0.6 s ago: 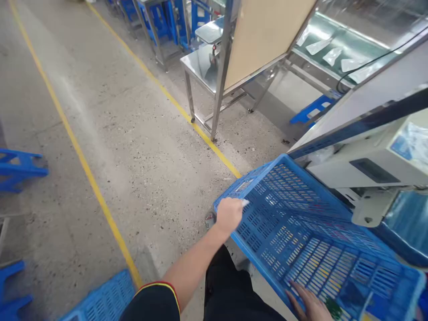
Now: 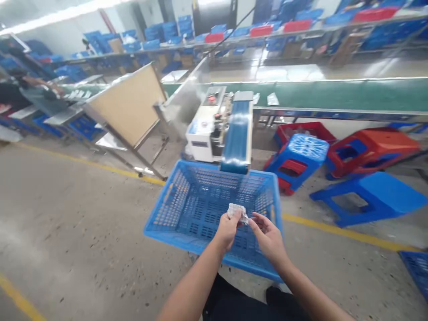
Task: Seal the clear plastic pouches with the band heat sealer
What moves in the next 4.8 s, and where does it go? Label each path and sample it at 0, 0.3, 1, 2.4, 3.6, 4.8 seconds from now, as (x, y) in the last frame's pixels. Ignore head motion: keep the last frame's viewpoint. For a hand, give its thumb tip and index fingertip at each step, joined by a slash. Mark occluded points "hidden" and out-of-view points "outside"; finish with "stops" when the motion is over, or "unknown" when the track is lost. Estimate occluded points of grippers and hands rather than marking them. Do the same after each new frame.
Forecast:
small clear plastic packet: (237, 213) (374, 226) (301, 147) hidden hidden hidden
clear plastic pouch: hidden hidden hidden hidden (236, 81) (225, 95)
clear plastic pouch: hidden hidden hidden hidden (247, 78) (233, 94)
left hand: (244, 208)/(248, 214) (385, 227)/(369, 228) (308, 145)/(303, 151) (265, 92)/(263, 98) (233, 83)/(234, 91) (220, 99)/(224, 103)
right hand: (251, 220)/(250, 214) (399, 228)/(366, 229) (305, 147)/(300, 151) (298, 102)/(303, 103) (236, 77)/(232, 85) (222, 96)/(225, 96)

